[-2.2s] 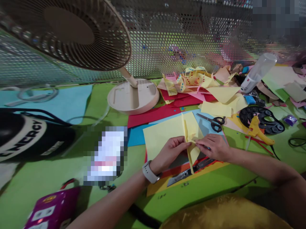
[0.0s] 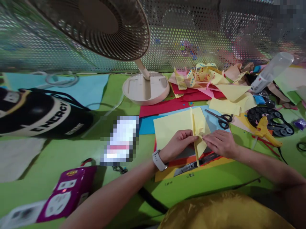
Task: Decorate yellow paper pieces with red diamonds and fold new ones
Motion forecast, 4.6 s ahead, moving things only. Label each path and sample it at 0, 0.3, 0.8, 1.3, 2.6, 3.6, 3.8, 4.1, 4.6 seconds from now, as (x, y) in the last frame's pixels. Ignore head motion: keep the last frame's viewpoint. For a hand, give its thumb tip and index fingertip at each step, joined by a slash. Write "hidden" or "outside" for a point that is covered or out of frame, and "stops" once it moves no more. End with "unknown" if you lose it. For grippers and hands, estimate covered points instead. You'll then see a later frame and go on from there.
left hand: (201, 137)/(197, 143) (201, 137)/(198, 142) (200, 137)/(196, 142) (200, 138)/(198, 141) (203, 140)/(203, 140) (204, 143)/(203, 142) (203, 144)/(203, 143) (203, 143)/(202, 144) (201, 143)/(201, 144)
right hand: (206, 141)/(200, 139) (206, 141)/(200, 139) (208, 142)/(202, 142) (209, 143)/(202, 143) (202, 140)/(204, 144) (202, 142)/(203, 145) stops

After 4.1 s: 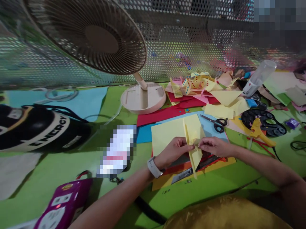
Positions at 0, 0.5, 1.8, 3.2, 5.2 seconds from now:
folded yellow paper piece: (194, 144) (194, 145) (195, 145) (198, 150) (198, 150)
right hand: (198, 147)/(198, 151) (199, 148)/(198, 151) (201, 142)/(199, 137) (199, 145)/(202, 144) (198, 145)/(203, 144)

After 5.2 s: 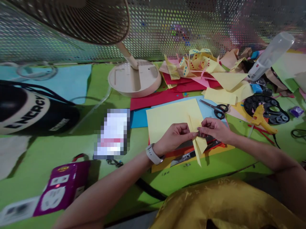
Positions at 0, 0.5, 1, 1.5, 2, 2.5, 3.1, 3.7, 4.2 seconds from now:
right hand: (197, 130)/(202, 130) (197, 130)/(202, 131) (196, 128)/(200, 131) (197, 127)/(200, 130) (198, 125)/(202, 129) (196, 131)/(201, 133) (197, 133)/(199, 135) (200, 131)/(203, 134) (197, 133)/(202, 137)

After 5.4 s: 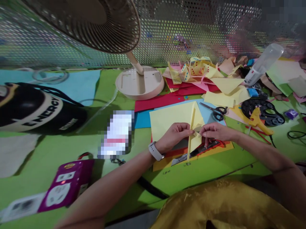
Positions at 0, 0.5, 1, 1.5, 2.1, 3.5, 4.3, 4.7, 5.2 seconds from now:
folded yellow paper piece: (195, 132) (199, 130) (202, 129) (200, 135) (192, 126) (188, 121) (190, 123) (190, 123) (190, 120)
left hand: (197, 132)/(189, 136) (199, 134)/(196, 134) (201, 138)/(197, 137) (201, 140)/(195, 139) (188, 124)/(188, 122) (191, 119)/(194, 120) (195, 124)/(196, 127) (195, 124)/(197, 127) (196, 126)/(199, 121)
right hand: (201, 136)/(201, 138) (201, 126)/(208, 127) (199, 133)/(200, 132) (200, 129)/(204, 129) (208, 118)/(208, 120) (204, 128)/(199, 122) (202, 136)/(196, 137) (202, 138)/(197, 137) (201, 128)/(201, 130)

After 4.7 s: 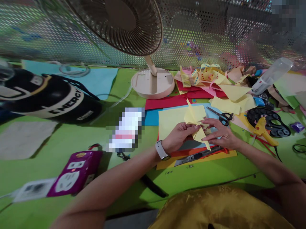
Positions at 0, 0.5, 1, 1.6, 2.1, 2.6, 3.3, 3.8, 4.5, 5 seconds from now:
left hand: (202, 127)/(203, 130) (203, 130)/(205, 125) (205, 132)/(207, 129) (205, 133)/(206, 131) (206, 132)/(207, 132) (205, 132)/(206, 131) (205, 131)/(204, 130) (204, 131)/(204, 131) (203, 129)/(203, 130) (198, 125)/(200, 123)
right hand: (207, 142)/(202, 141) (207, 132)/(206, 133) (207, 129)/(208, 133) (205, 131)/(209, 136) (205, 131)/(208, 136) (205, 131)/(208, 137) (204, 133)/(207, 139) (204, 133)/(206, 139) (205, 130)/(206, 137) (206, 129)/(206, 128)

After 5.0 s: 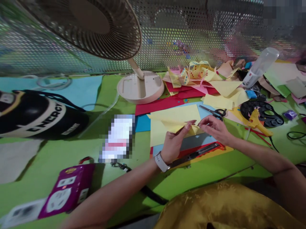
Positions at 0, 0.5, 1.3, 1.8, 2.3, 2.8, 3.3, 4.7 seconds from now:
folded yellow paper piece: (184, 125) (190, 128) (186, 127) (186, 123) (188, 119) (188, 117) (189, 117) (202, 123)
left hand: (190, 125)/(193, 122) (192, 128)/(195, 127) (192, 125)/(193, 124) (194, 127)/(195, 128) (197, 129)/(197, 127) (200, 133)/(199, 133) stops
right hand: (199, 128)/(200, 127) (195, 133)/(199, 135) (194, 136)/(199, 138) (198, 133)/(198, 134) (199, 130)/(202, 133) (198, 129)/(201, 133) (198, 131)/(202, 133) (204, 121)/(207, 123)

